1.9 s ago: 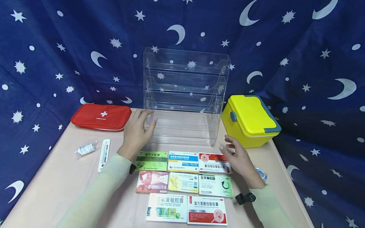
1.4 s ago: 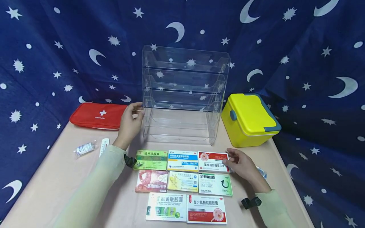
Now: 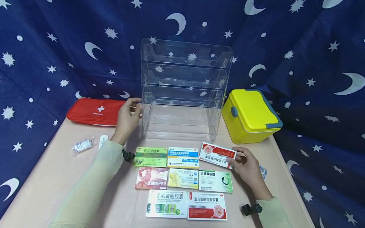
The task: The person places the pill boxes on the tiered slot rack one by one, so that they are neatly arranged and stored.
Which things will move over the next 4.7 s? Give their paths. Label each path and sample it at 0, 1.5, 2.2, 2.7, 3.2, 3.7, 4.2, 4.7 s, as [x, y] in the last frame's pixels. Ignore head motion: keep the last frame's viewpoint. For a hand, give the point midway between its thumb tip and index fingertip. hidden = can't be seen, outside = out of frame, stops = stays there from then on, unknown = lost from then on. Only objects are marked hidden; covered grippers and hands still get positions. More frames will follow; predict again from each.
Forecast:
red and white pill box: [217, 156] [171, 37] [165, 43] [164, 46] stops
right hand: [235, 155] [192, 29] [183, 34] [182, 37] [183, 40] [201, 65] [227, 139] [229, 175]

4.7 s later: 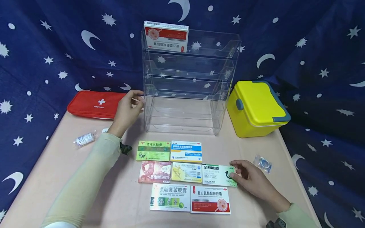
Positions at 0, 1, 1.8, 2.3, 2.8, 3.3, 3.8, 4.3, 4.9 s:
white and green pill box with circular arrow: [220, 175] [223, 168] [224, 160] [218, 89] [217, 28] [212, 32] [212, 37] [213, 39] [213, 42]
right hand: [234, 170] [239, 167] [242, 159] [238, 84] [238, 15] [233, 16] [233, 25] [235, 28] [239, 30]

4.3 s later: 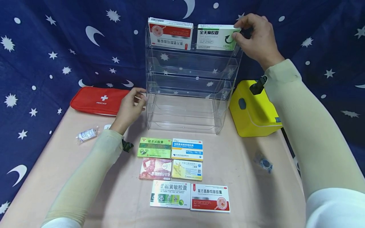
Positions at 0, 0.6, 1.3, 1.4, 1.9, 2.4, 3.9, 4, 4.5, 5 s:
blue and white pill box: [187, 149] [187, 149] [187, 149] [187, 149] [188, 149] [188, 147] [194, 128] [195, 117] [177, 59] [170, 47]
right hand: [240, 26] [244, 29] [209, 139] [206, 144] [203, 146] [203, 146] [212, 129] [213, 117] [198, 54] [190, 41]

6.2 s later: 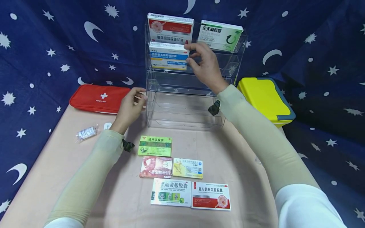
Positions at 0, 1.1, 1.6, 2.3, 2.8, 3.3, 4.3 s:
yellow and white pill box: [188, 168] [188, 168] [189, 168] [191, 161] [191, 162] [192, 159] [216, 49]
right hand: [189, 51] [200, 147] [201, 168] [204, 162] [204, 165] [206, 158] [235, 42]

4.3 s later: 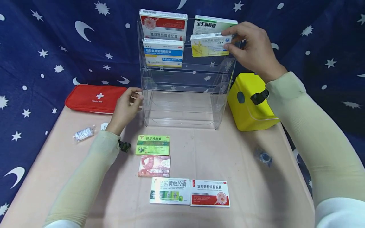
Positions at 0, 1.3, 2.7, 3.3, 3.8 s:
yellow and white pill box: [210, 45] [212, 57] [214, 60] stops
right hand: [229, 37] [230, 47] [175, 136] [165, 140] [164, 140]

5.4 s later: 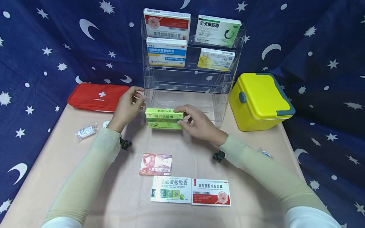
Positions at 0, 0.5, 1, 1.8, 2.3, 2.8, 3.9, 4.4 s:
lime green pill box: [164, 118] [171, 72] [166, 73] [166, 75] stops
right hand: [179, 117] [186, 69] [179, 68] [179, 71] [181, 76] [185, 87] [169, 163] [170, 161]

